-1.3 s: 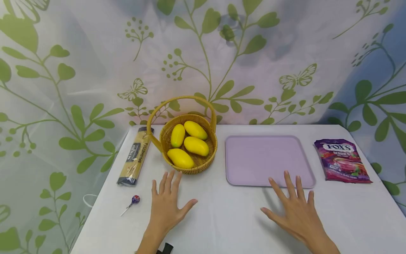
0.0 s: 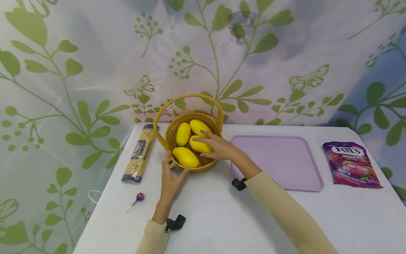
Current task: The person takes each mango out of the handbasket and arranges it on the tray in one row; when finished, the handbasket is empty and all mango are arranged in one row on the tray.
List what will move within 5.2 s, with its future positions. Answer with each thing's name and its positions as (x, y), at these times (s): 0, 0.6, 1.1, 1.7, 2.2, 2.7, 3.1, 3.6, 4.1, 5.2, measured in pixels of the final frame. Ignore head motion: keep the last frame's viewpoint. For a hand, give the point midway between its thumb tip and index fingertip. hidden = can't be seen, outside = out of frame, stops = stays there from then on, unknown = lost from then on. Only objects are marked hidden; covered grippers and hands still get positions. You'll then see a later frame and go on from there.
yellow mango: (200, 144) (199, 145) (199, 143) (199, 141) (215, 137) (238, 140) (244, 146) stops

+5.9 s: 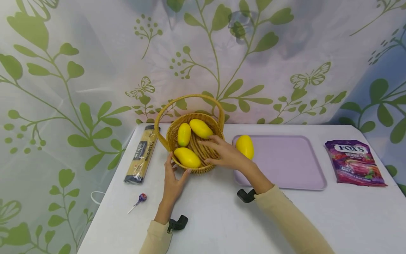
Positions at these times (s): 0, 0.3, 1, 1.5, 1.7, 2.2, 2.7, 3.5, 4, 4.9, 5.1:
yellow mango: (187, 157) (187, 157) (187, 157) (187, 157) (187, 157) (187, 156) (190, 153) (239, 136) (261, 144) (263, 148) (263, 149)
right hand: (205, 153) (193, 157) (189, 161) (189, 161) (189, 161) (189, 160) (192, 157) (240, 142) (263, 149) (266, 151) (265, 151)

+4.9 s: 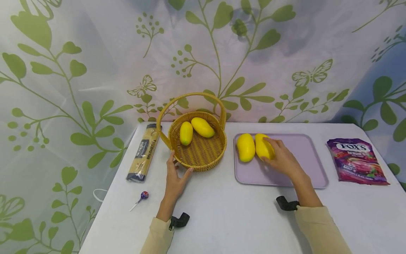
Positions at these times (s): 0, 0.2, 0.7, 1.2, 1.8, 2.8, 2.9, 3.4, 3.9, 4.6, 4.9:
yellow mango: (202, 127) (202, 127) (202, 127) (202, 127) (199, 126) (199, 138) (199, 138) (199, 138) (199, 138) (201, 135) (211, 134)
right hand: (267, 149) (266, 150) (234, 143) (201, 144) (199, 132) (200, 144) (200, 144) (200, 144) (200, 144) (203, 142) (213, 143)

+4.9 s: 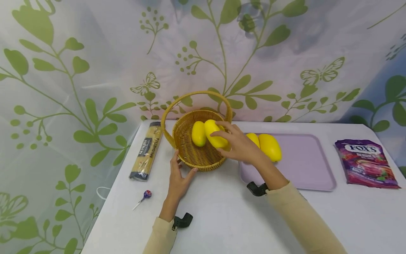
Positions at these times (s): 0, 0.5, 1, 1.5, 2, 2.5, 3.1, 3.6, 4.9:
yellow mango: (216, 134) (252, 132) (286, 137) (288, 145) (288, 146) stops
right hand: (218, 143) (254, 142) (286, 143) (288, 150) (287, 151) (280, 142) (215, 145) (203, 141) (202, 142)

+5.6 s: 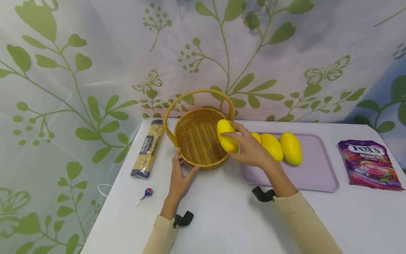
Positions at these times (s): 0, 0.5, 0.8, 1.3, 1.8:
yellow mango with greenish tip: (227, 136) (281, 130) (307, 136) (310, 146) (309, 148)
right hand: (228, 144) (282, 139) (306, 143) (309, 151) (309, 153)

